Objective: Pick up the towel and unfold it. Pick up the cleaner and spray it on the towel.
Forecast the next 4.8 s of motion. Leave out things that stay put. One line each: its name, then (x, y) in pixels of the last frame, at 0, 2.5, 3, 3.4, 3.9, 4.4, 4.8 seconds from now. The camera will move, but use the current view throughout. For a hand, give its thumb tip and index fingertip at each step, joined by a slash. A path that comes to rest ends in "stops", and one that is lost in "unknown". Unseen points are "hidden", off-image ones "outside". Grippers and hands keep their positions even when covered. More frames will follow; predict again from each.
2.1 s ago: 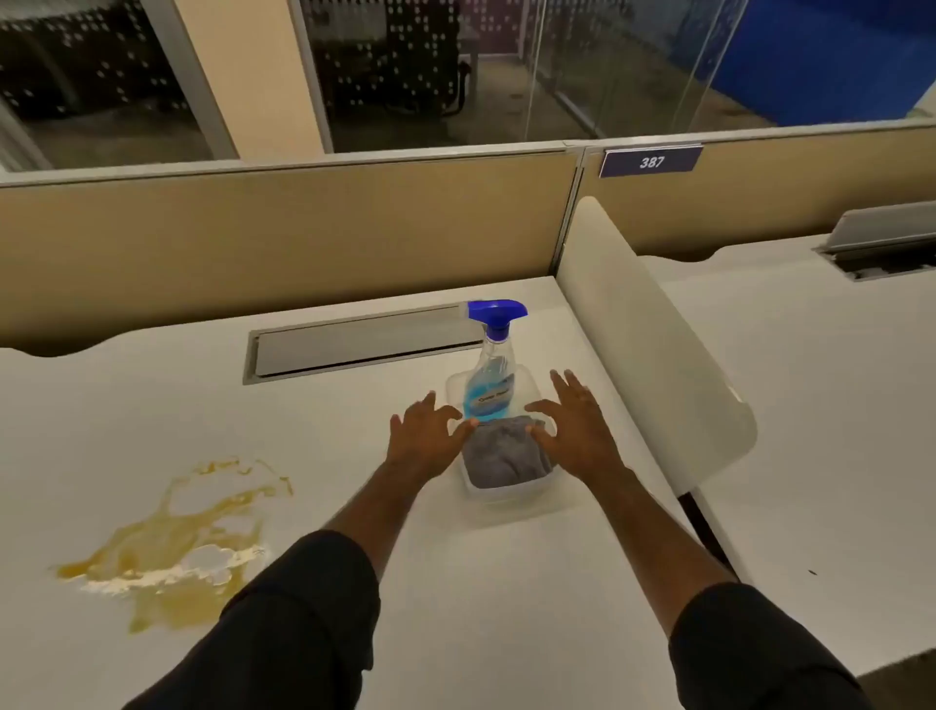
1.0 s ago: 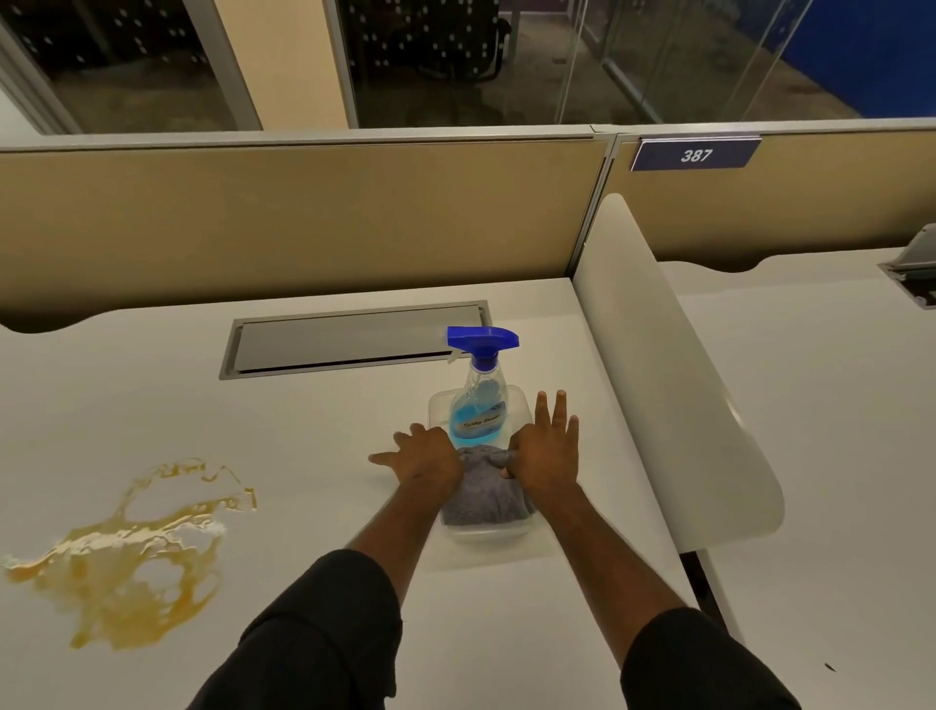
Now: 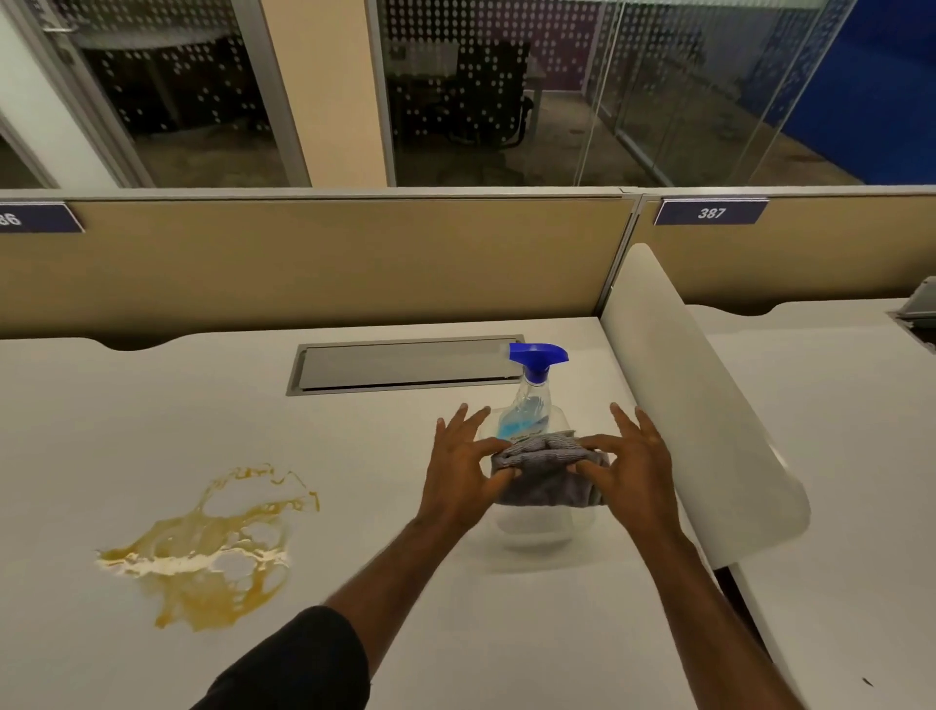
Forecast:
gray towel: (548, 470) hidden hidden (122, 440) outside outside outside
spray bottle of blue cleaner: (528, 403) (528, 403) (522, 410) (436, 454) (189, 583) outside outside
right hand: (569, 454)/(596, 423) (538, 407)/(600, 368) (500, 375)/(490, 356) unknown

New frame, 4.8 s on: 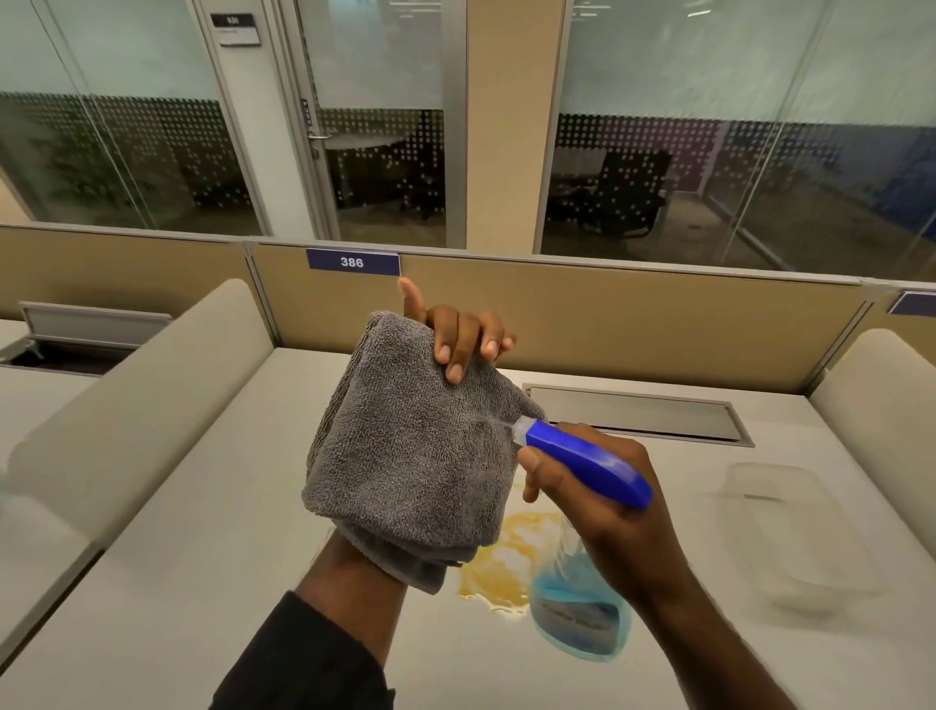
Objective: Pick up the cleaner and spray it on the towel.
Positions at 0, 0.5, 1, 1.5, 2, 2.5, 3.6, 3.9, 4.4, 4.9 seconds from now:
gray towel: (412, 447) (407, 427) (412, 420) (410, 410) (447, 403) (486, 397) (536, 401) (538, 405) stops
spray bottle of blue cleaner: (581, 564) (617, 572) (574, 555) (638, 533) (596, 511) (680, 450) (666, 422) (660, 433) stops
left hand: (436, 272)/(476, 355) (414, 260)/(458, 336) (421, 264)/(459, 335) (402, 258)/(435, 328) (458, 267)/(487, 326) (473, 282)/(517, 328) (528, 314)/(566, 347) (535, 317)/(567, 352) (534, 321)/(565, 359) (551, 310)/(571, 358)
right hand: (531, 448)/(528, 485) (577, 474)/(572, 501) (516, 460)/(522, 482) (604, 426)/(595, 454) (545, 418)/(548, 447) (690, 372)/(673, 388) (663, 369)/(658, 370) (656, 379)/(652, 383) (653, 391)/(651, 379) (773, 462)/(768, 436)

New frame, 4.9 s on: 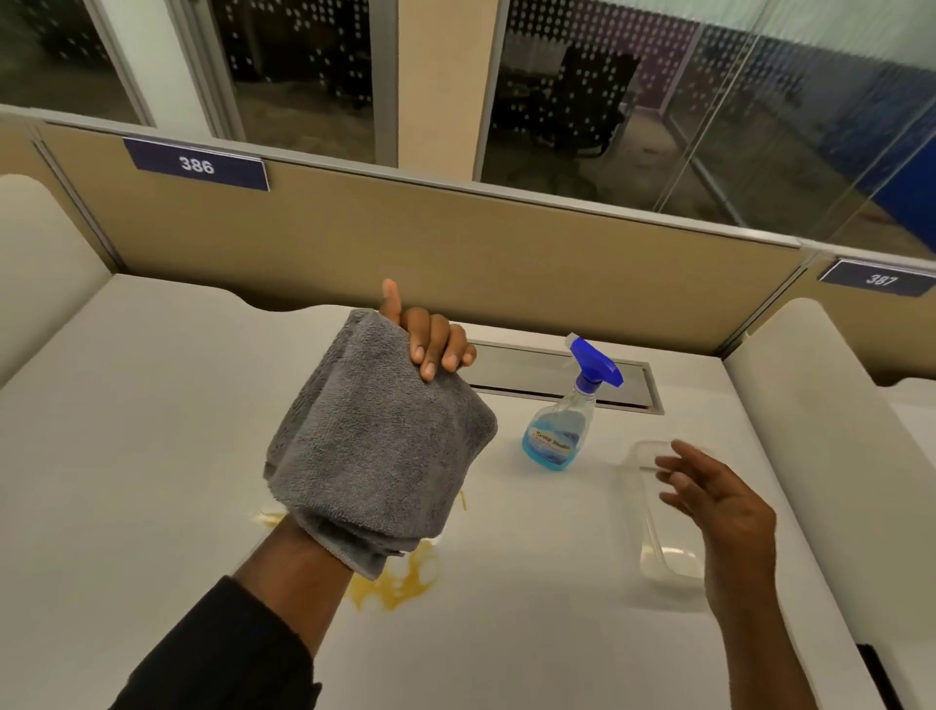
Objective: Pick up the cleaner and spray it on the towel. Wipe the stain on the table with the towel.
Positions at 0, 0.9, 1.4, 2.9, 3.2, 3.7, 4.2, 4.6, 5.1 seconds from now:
gray towel: (380, 436) (361, 582) (403, 578) (497, 523) (414, 546) (412, 572) (402, 510) (371, 593) (381, 486)
left hand: (413, 282)/(433, 359) (382, 392)/(356, 482) (434, 509)/(421, 489) (228, 498)/(214, 457) stops
right hand: (675, 478)/(675, 447) (364, 566)/(431, 484) (463, 504)/(462, 478) (496, 514)/(499, 513) (383, 608)/(403, 549) (379, 550)/(425, 521) (366, 488)/(402, 456) (326, 602)/(347, 538) (350, 482)/(363, 439)

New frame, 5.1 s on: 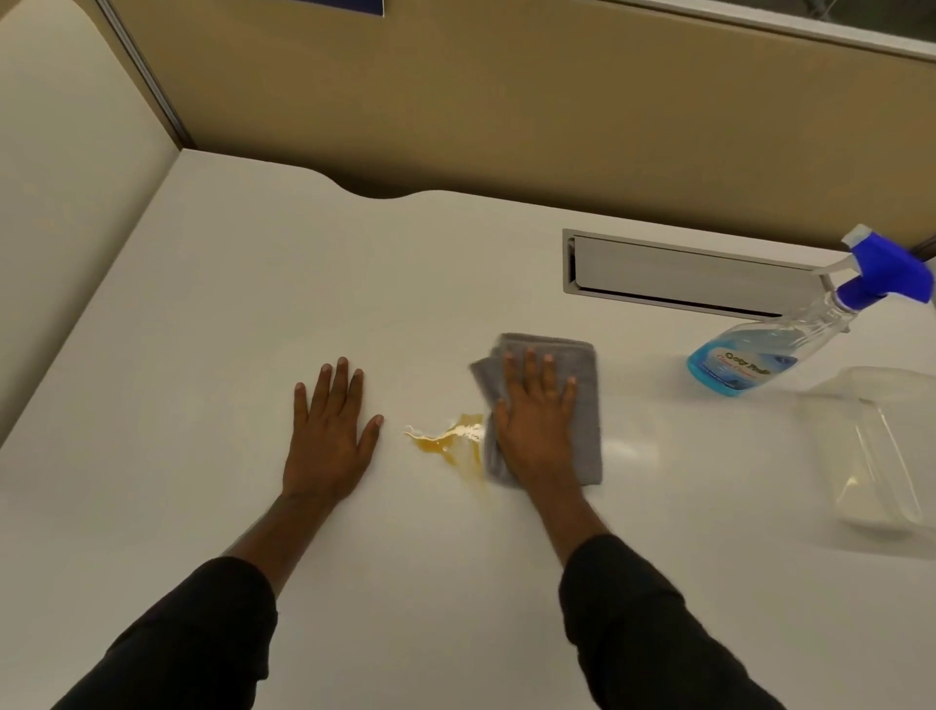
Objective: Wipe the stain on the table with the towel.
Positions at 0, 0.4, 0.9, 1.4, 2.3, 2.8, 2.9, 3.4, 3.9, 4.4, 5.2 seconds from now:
gray towel: (541, 410) (578, 562) (531, 437) (612, 440) (596, 410) (564, 529) (596, 484) (468, 538) (456, 450) (512, 581) (591, 473)
left hand: (372, 417)/(353, 373) (373, 418)/(352, 373) (374, 417)/(353, 373) (373, 416)/(353, 372) (374, 417)/(353, 373) (374, 417)/(353, 373) (374, 418)/(353, 373) (374, 417)/(354, 374) (350, 414)/(351, 373) stops
right hand: (504, 405)/(514, 356) (536, 574)/(537, 505) (491, 433)/(498, 386) (583, 414)/(606, 385) (552, 400)/(588, 355) (524, 544)/(530, 475) (561, 488)/(574, 432) (431, 568)/(415, 497) (421, 457)/(419, 401) (473, 626)/(464, 541) (559, 466)/(575, 420)

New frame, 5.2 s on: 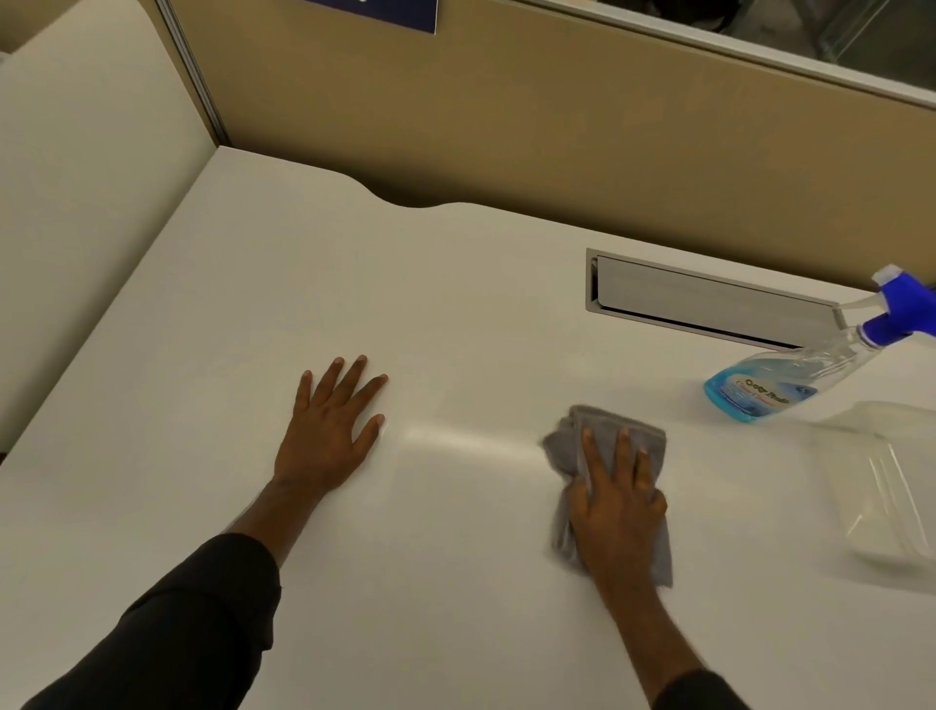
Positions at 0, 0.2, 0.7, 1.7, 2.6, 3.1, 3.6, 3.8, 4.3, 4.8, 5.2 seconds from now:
gray towel: (611, 490) (504, 510) (566, 382) (571, 445) (511, 474) (507, 574) (515, 388) (461, 421) (635, 463) (449, 473) (574, 395)
right hand: (580, 481)/(596, 437) (461, 514)/(472, 451) (536, 371)/(553, 334) (536, 443)/(541, 397) (481, 485)/(473, 429) (497, 616)/(459, 564) (483, 392)/(485, 349) (429, 438)/(414, 390) (604, 456)/(619, 412) (407, 479)/(413, 423) (548, 387)/(555, 348)

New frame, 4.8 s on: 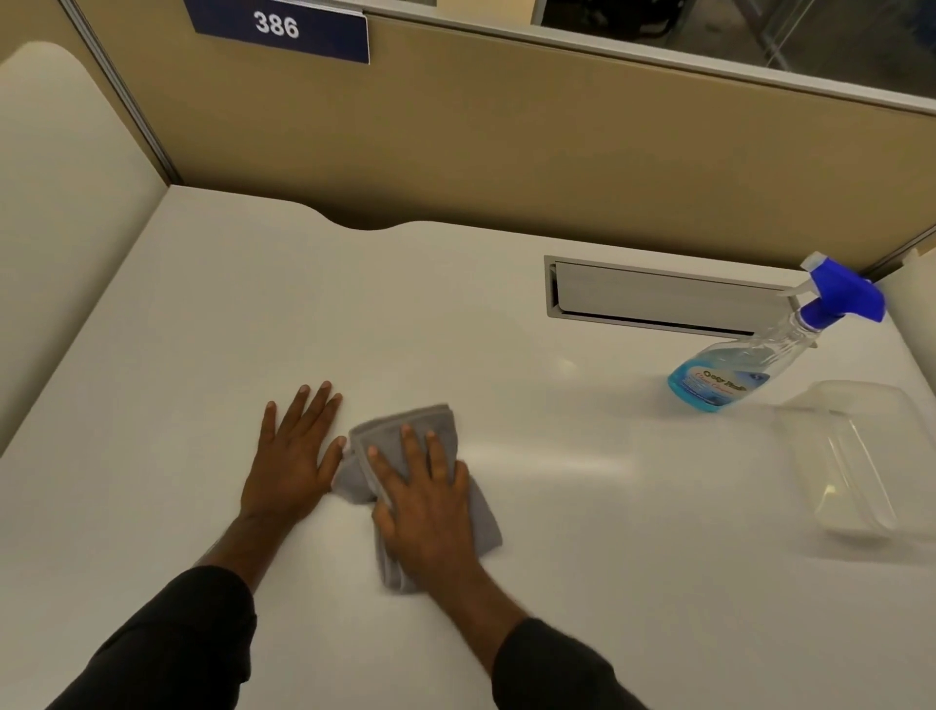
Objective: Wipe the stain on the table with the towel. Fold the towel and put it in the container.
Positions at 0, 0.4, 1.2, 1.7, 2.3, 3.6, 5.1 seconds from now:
gray towel: (418, 492) (539, 402) (517, 596) (482, 588) (492, 581) (538, 538) hidden
left hand: (337, 438)/(332, 396) (336, 438)/(332, 395) (336, 439)/(330, 396) (340, 441)/(331, 399) (415, 479)/(414, 452) (450, 450)/(507, 464) unknown
right hand: (377, 503)/(379, 446) (513, 396)/(518, 357) (469, 612)/(481, 537) (508, 541)/(510, 511) (517, 512)/(533, 522) (639, 482)/(590, 509) unknown

